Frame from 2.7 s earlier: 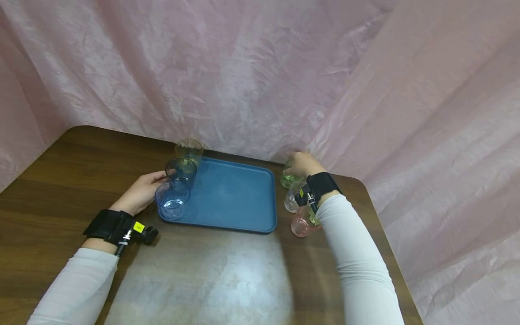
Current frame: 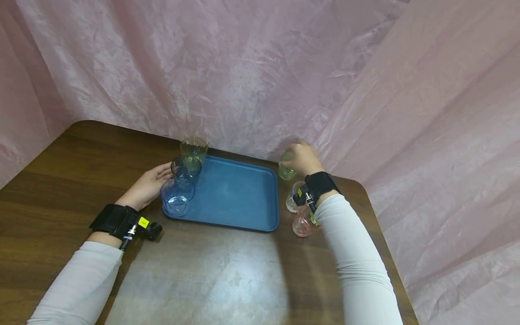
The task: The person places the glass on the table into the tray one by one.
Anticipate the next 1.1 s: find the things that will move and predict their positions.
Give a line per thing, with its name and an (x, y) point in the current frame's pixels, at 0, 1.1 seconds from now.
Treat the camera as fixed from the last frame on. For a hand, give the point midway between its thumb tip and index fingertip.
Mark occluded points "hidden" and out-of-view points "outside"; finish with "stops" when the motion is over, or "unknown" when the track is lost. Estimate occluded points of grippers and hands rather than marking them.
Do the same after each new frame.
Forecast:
small green glass: (288, 165) (244, 155)
right hand: (280, 158) (235, 146)

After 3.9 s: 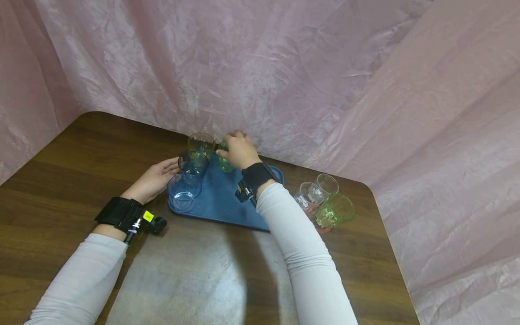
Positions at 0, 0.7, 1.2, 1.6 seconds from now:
right hand: (218, 146) (222, 145) (232, 146) (252, 149)

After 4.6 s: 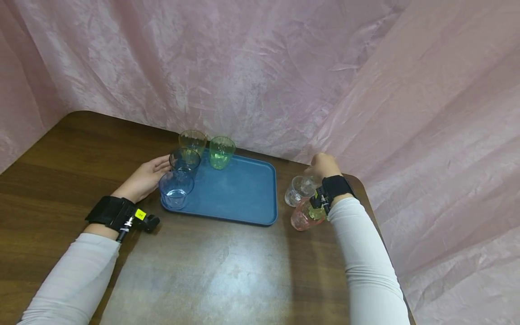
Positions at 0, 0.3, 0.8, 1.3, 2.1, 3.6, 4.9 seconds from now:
clear glass: (313, 180) (312, 176) (309, 170) (298, 163) (267, 162) (220, 168) (215, 173)
right hand: (307, 170) (306, 166) (303, 159) (290, 153) (259, 151) (210, 160) (204, 164)

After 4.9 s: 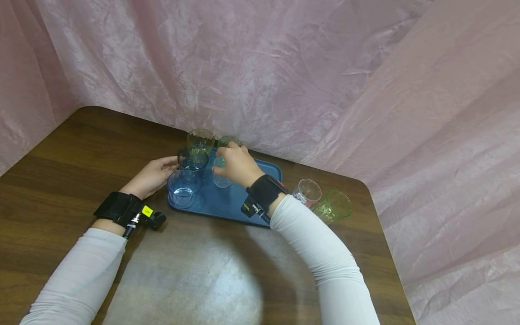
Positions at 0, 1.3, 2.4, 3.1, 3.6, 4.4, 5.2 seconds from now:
right hand: (212, 163) (211, 162) (222, 160) (265, 163) (290, 172) (298, 182) (297, 185)

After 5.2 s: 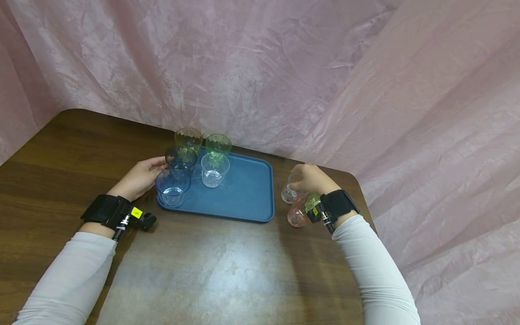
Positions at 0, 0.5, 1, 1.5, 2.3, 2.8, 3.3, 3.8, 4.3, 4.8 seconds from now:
clear glass: (292, 188) (292, 188) (292, 187) (292, 186) (279, 180) (262, 180) (244, 184) (227, 189) (218, 193) (213, 195)
right hand: (286, 180) (285, 180) (283, 180) (284, 179) (271, 173) (253, 172) (235, 176) (217, 181) (207, 186) (203, 190)

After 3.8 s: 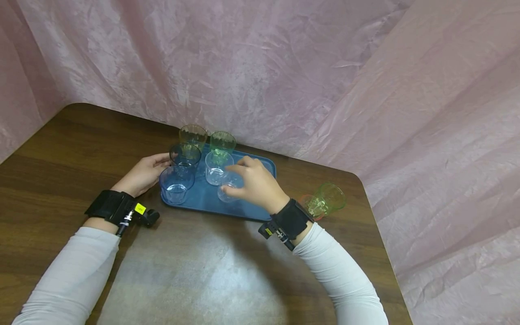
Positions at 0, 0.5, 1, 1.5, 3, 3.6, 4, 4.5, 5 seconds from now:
clear glass: (231, 188) (222, 192) stops
right hand: (221, 179) (211, 184) (207, 188) (205, 187) (203, 186) (204, 186) (205, 187) (214, 186) (231, 187)

